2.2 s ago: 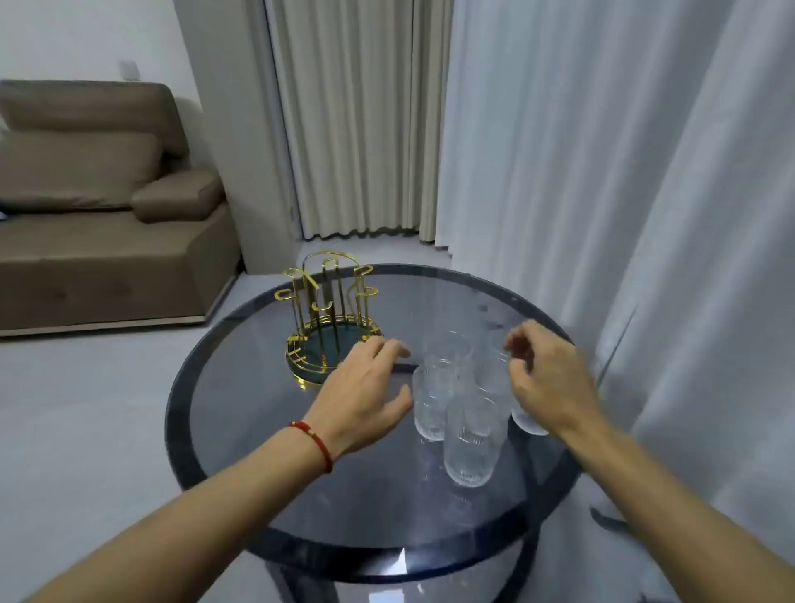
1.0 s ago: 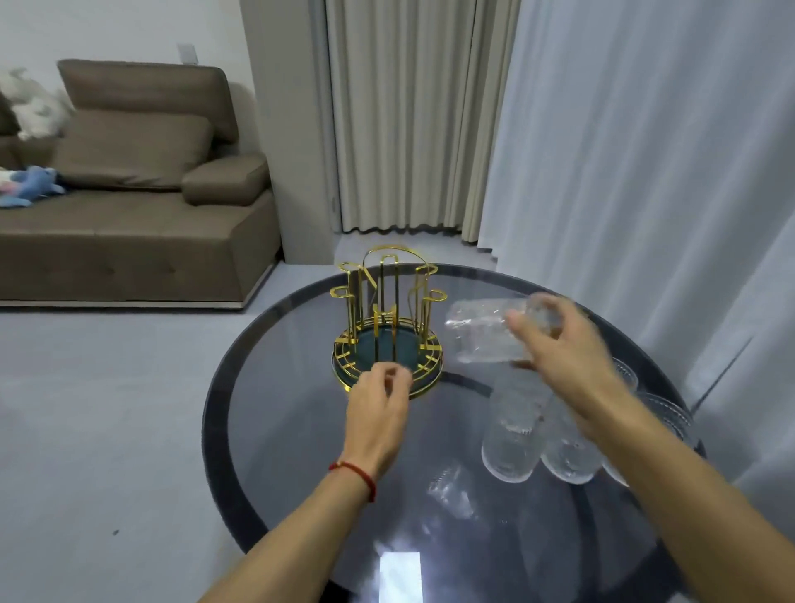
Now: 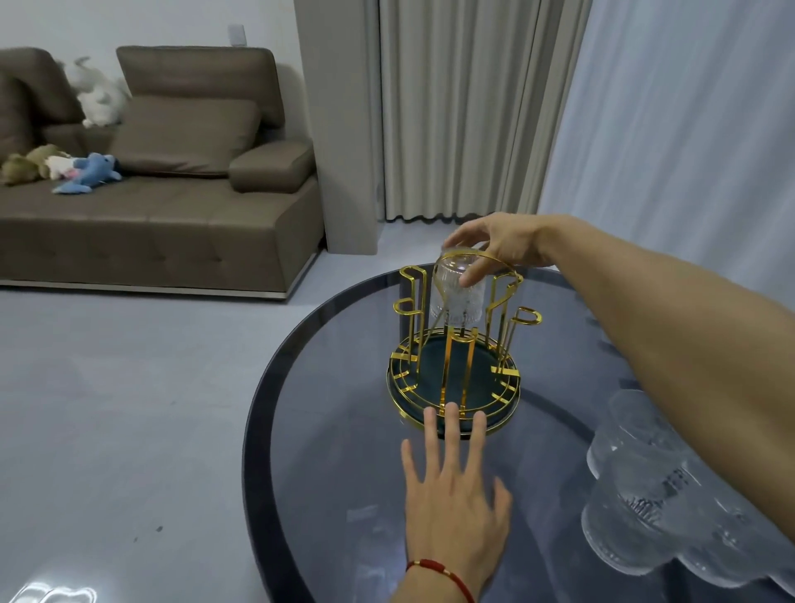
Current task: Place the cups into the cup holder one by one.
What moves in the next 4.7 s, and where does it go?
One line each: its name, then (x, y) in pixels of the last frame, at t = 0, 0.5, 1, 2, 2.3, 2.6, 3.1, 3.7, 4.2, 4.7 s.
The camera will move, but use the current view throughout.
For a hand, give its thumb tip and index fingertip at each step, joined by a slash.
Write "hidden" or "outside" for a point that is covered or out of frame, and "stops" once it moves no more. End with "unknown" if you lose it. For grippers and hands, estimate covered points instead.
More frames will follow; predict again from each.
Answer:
clear ribbed glass cup: (635, 517) (635, 517) (635, 517) (565, 435) (596, 277) (440, 205) (409, 255) (409, 298) stops
left hand: (502, 473)/(482, 408) (504, 473)/(482, 408) (569, 501)/(561, 431) (507, 401)/(523, 411) (484, 465)/(457, 390) (479, 459)/(455, 390) (481, 462)/(458, 391) (485, 464)/(461, 391) (483, 470)/(460, 396) (597, 494)/(594, 435)
right hand: (462, 284)/(444, 250) (509, 253)/(501, 237) (643, 523)/(666, 454) (599, 436)/(606, 387) (623, 261)/(653, 216) (437, 173)/(472, 139) (387, 232)/(411, 197) (397, 297)/(399, 251) (480, 328)/(473, 294) (728, 544)/(764, 490)

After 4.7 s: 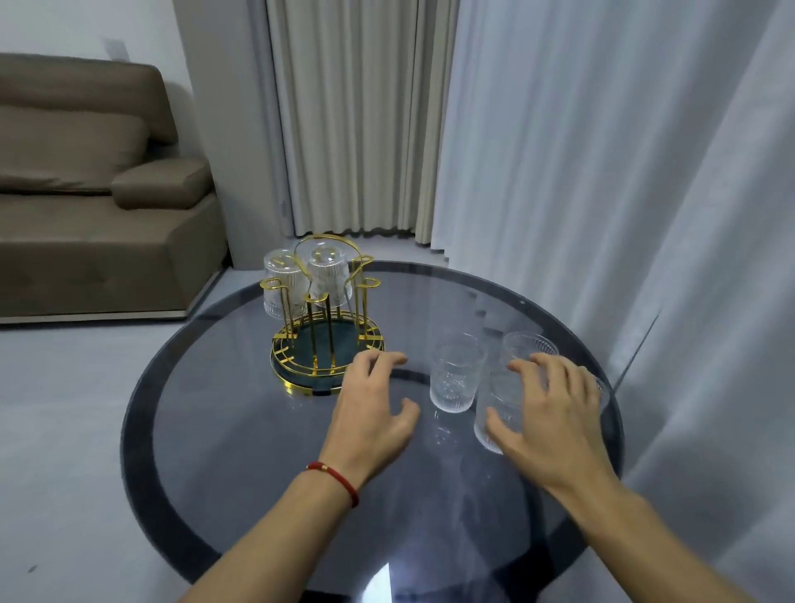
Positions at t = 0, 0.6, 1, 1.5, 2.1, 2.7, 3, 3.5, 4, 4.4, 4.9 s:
clear ribbed glass cup: (456, 372) (456, 372) (423, 362) (364, 363) (421, 268) (367, 253) (364, 277) stops
clear ribbed glass cup: (498, 414) (498, 414) (498, 414) (498, 414) (498, 414) (498, 414) (498, 414) (498, 414) (498, 414) (496, 412) (403, 385)
left hand: (408, 397)/(406, 358) (422, 406)/(417, 358) (397, 390)/(386, 352) (363, 349)/(350, 344) (362, 396)/(342, 354) (365, 399)/(342, 355) (364, 401)/(344, 356) (367, 403)/(347, 355) (422, 402)/(406, 354) (453, 406)/(446, 369) (423, 381)/(407, 358)
right hand: (491, 415)/(514, 379) (428, 376)/(461, 321) (430, 387)/(447, 335) (354, 379)/(369, 320) (425, 250)/(461, 234) (359, 254)/(374, 212) (358, 283)/(359, 239) (376, 283)/(380, 247) (481, 396)/(512, 361) (478, 409)/(511, 360) (387, 422)/(401, 341)

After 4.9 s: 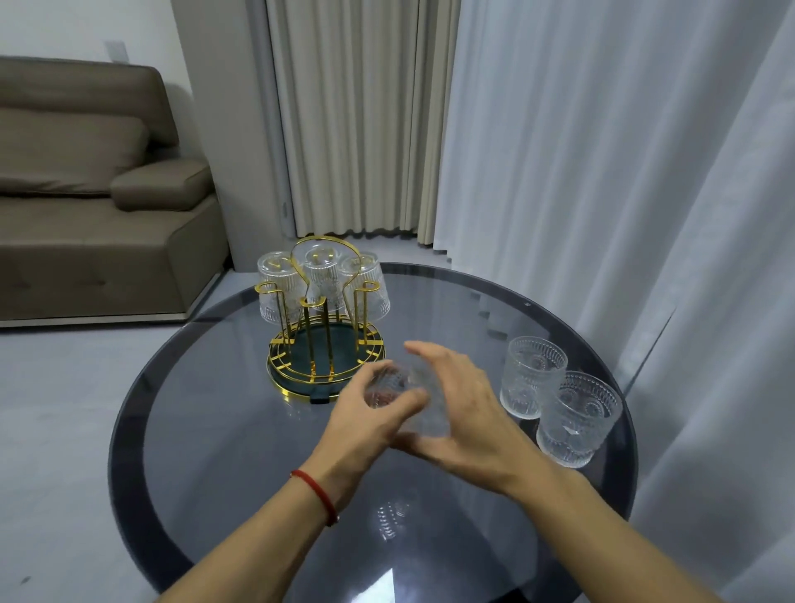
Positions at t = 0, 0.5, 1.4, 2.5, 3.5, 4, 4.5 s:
clear ribbed glass cup: (405, 395) (402, 330) (270, 294) (276, 316) stops
clear ribbed glass cup: (578, 419) (578, 419) (578, 419) (578, 419) (580, 423) (449, 401) (439, 365)
left hand: (426, 392)/(409, 367) (331, 378)/(323, 358) (352, 420)/(335, 370) (351, 419)/(347, 381) (485, 440)/(489, 403) (470, 412)/(441, 381) (362, 379)/(351, 359)
right hand: (388, 436)/(403, 349) (404, 318)/(432, 290) (249, 286)/(271, 230) (287, 301)/(309, 282) (552, 420)/(597, 389) (437, 448)/(457, 348) (461, 347)/(470, 324)

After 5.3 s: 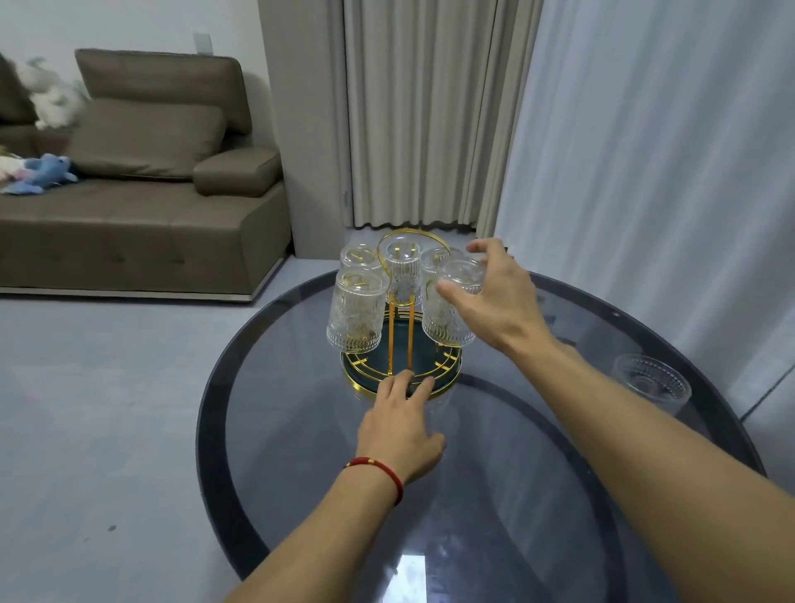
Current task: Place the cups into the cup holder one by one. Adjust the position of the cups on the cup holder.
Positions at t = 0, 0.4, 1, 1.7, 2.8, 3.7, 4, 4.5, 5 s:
clear ribbed glass cup: (648, 388) (648, 388) (648, 388) (630, 399) (415, 276) (400, 328) stops
left hand: (436, 427)/(429, 367) (438, 430)/(430, 368) (480, 417)/(483, 372) (530, 439)/(527, 399) (422, 423)/(414, 371) (422, 431)/(415, 370) (433, 424)/(418, 369) (450, 415)/(424, 368) (442, 412)/(423, 368)
right hand: (438, 282)/(468, 248) (437, 296)/(476, 266) (577, 365)/(597, 336) (602, 415)/(648, 384) (398, 267)/(422, 213) (371, 310)/(391, 279) (421, 292)/(425, 276) (446, 308)/(476, 262) (441, 304)/(470, 260)

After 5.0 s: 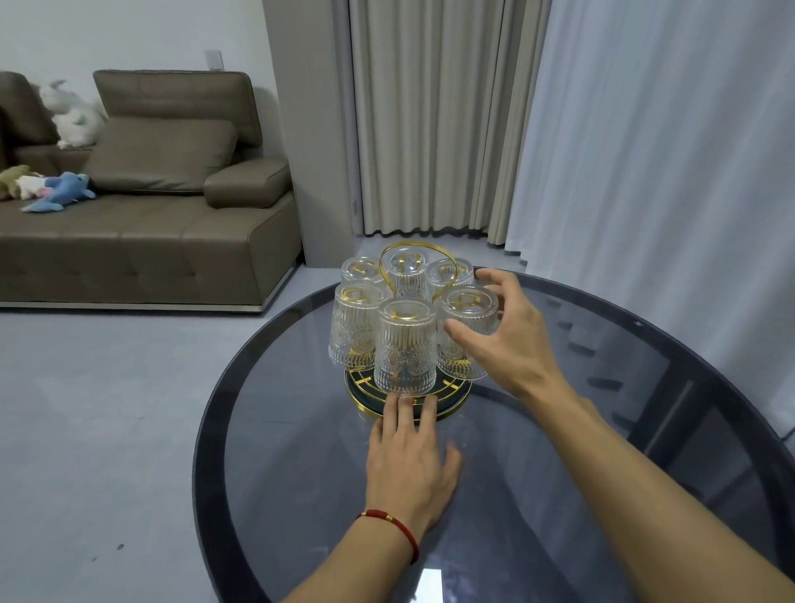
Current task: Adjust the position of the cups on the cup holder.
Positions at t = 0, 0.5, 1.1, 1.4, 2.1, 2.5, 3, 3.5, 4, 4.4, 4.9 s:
left hand: (450, 436)/(430, 387) (445, 435)/(429, 388) (443, 437)/(429, 390) (442, 438)/(428, 388) (431, 434)/(421, 386) (430, 436)/(421, 384) stops
right hand: (447, 321)/(477, 273) (457, 327)/(468, 291) (480, 319)/(471, 301) (487, 309)/(476, 291) (470, 228)/(443, 271) (471, 228)/(451, 266) (470, 229)/(455, 269) (470, 224)/(458, 268) (470, 230)/(457, 267) (470, 233)/(459, 267) (420, 201)/(408, 242)

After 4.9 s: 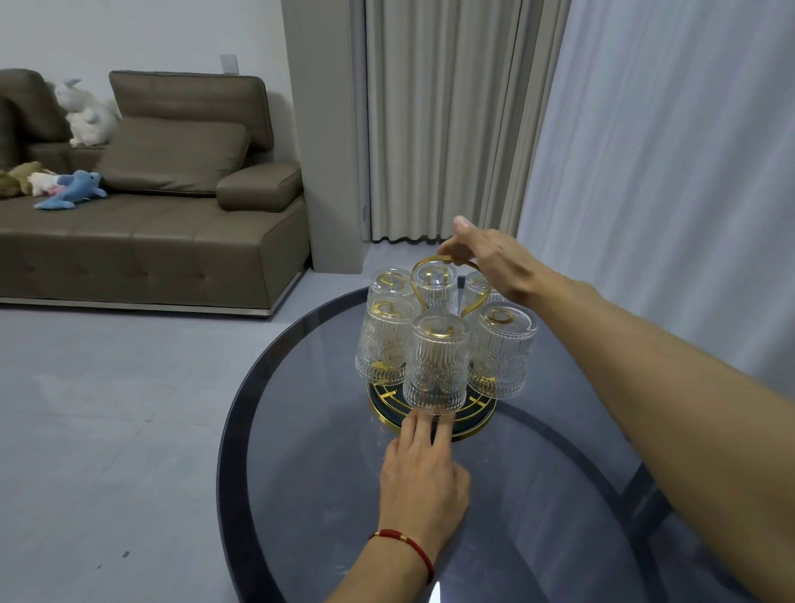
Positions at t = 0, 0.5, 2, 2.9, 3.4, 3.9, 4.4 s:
right hand: (458, 216)/(439, 256) (435, 213)/(432, 267) (427, 212)/(430, 259) (393, 235)/(406, 276) (391, 227)/(406, 275) stops

